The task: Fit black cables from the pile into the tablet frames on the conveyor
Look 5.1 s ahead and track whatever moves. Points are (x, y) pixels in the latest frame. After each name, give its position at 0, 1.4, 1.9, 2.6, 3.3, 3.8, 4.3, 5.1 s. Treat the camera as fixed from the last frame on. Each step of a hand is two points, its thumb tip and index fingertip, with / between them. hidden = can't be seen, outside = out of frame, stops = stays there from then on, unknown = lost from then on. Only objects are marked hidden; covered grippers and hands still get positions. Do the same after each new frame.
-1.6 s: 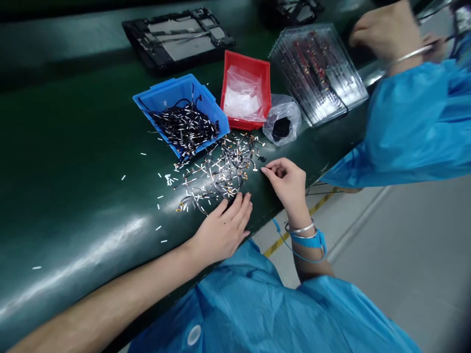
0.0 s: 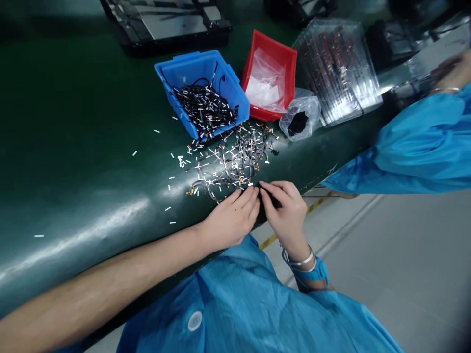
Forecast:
black tablet frame with silver panels: (166, 20) (166, 20) (166, 20) (166, 20) (80, 32) outside (119, 237) (109, 231)
thin black cable: (256, 188) (239, 161) (204, 114) (250, 89) (244, 89) (239, 104) (134, 213) (81, 226)
left hand: (255, 219)/(259, 199) (235, 163)/(244, 161) (196, 115)/(201, 91) (201, 129)/(201, 77) unknown
right hand: (264, 190)/(257, 183) (246, 162)/(234, 160) (222, 98)/(205, 93) (256, 95)/(246, 42) (256, 106)/(244, 89) (249, 102)/(241, 94) (147, 197)/(145, 196) (88, 225)/(76, 213)

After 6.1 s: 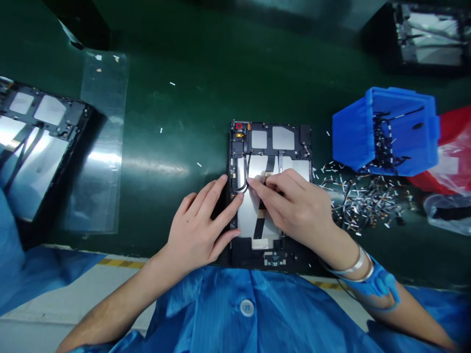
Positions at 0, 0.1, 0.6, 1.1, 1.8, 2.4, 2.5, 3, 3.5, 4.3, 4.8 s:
black tablet frame with silver panels: (270, 194) (270, 194) (270, 198) (265, 141) outside outside outside hidden hidden hidden hidden
thin black cable: (245, 179) (245, 179) (246, 181) (237, 102) outside hidden hidden hidden hidden hidden hidden
left hand: (238, 227)/(242, 195) (239, 228)/(242, 196) (221, 232)/(222, 197) (205, 177)/(201, 129) (204, 9)/outside (316, 272)/(326, 248) (316, 271)/(328, 247) (312, 259)/(333, 251) (313, 259)/(346, 254) (314, 259)/(329, 249) (314, 260)/(326, 249)
right hand: (264, 191)/(247, 187) (265, 186)/(247, 178) (315, 205)/(323, 177) (369, 210)/(348, 206) (366, 194)/(356, 200) (396, 243)/(379, 240) (421, 243)/(404, 239) (419, 227)/(408, 226) (416, 239)/(409, 239) (418, 249)/(404, 253) (400, 245)/(397, 248)

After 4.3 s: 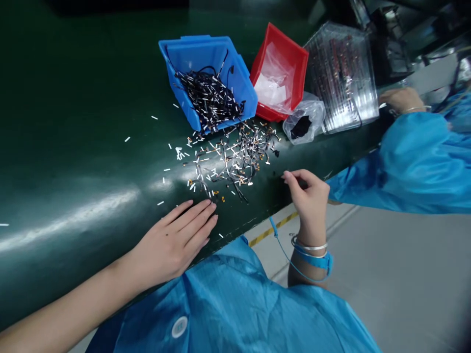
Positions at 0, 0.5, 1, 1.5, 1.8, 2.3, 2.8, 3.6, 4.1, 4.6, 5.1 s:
thin black cable: hidden hidden (216, 198) (218, 195) (213, 196) (214, 198) (213, 196) (172, 203) (176, 155) (169, 168) (146, 166)
left hand: (206, 237)/(219, 217) (207, 237)/(217, 218) (206, 238)/(217, 219) (212, 242)/(219, 213) (212, 241)/(219, 212) (213, 242)/(219, 212) (211, 243)/(218, 215) (171, 206)/(183, 218) (140, 188)/(161, 152) (144, 195)/(143, 134) (98, 158)/(104, 103)
right hand: (284, 172)/(281, 180) (276, 175)/(276, 178) (275, 184)/(273, 185) (223, 195)/(222, 198) (218, 193)/(214, 197) (225, 202)/(210, 197) (218, 194)/(212, 196) (178, 210)/(166, 211) (183, 133)/(161, 129) (181, 146)/(161, 148) (172, 159)/(140, 161)

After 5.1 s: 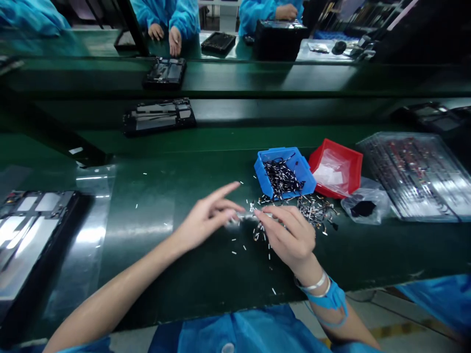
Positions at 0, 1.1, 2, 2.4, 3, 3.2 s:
black tablet frame with silver panels: (159, 116) (175, 123) (207, 253) (205, 248) (207, 242) (207, 242)
thin black cable: (250, 216) (275, 200) (192, 241) (192, 233) stops
left hand: (235, 208)/(236, 181) (160, 132)/(158, 138) (160, 297)/(166, 269) (182, 276)/(185, 249) (184, 270)/(186, 249) (187, 274)/(188, 247)
right hand: (264, 216)/(254, 214) (287, 201)/(287, 195) (188, 242)/(192, 232) (193, 230)/(191, 225) (199, 225)/(193, 217) (209, 228)/(203, 223)

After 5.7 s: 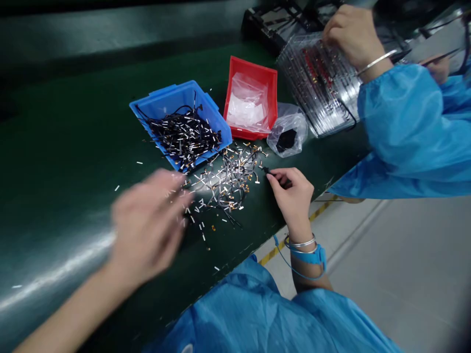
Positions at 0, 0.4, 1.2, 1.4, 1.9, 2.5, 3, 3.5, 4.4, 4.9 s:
right hand: (271, 175)/(269, 175) (273, 175)/(270, 179) (278, 184)/(273, 185) (276, 188)/(274, 191) (280, 193)/(276, 194) (282, 186)/(280, 189) (277, 194)/(273, 198) (275, 190)/(272, 193) (251, 194)/(246, 197) (263, 196)/(253, 195)

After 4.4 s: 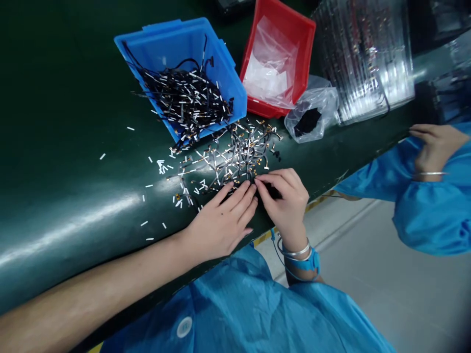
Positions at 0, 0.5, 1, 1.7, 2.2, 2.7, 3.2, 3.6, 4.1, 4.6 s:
left hand: (254, 228)/(257, 198) (254, 228)/(256, 198) (255, 226)/(257, 197) (254, 224)/(257, 195) (253, 219)/(253, 186) stops
right hand: (260, 180)/(253, 182) (272, 183)/(261, 180) (283, 160)/(278, 161) (296, 160)/(293, 161) (261, 171)/(258, 176) (258, 179)/(252, 177) (253, 192)/(247, 177) (254, 185)/(251, 174) (267, 185)/(258, 172) (260, 180)/(256, 175)

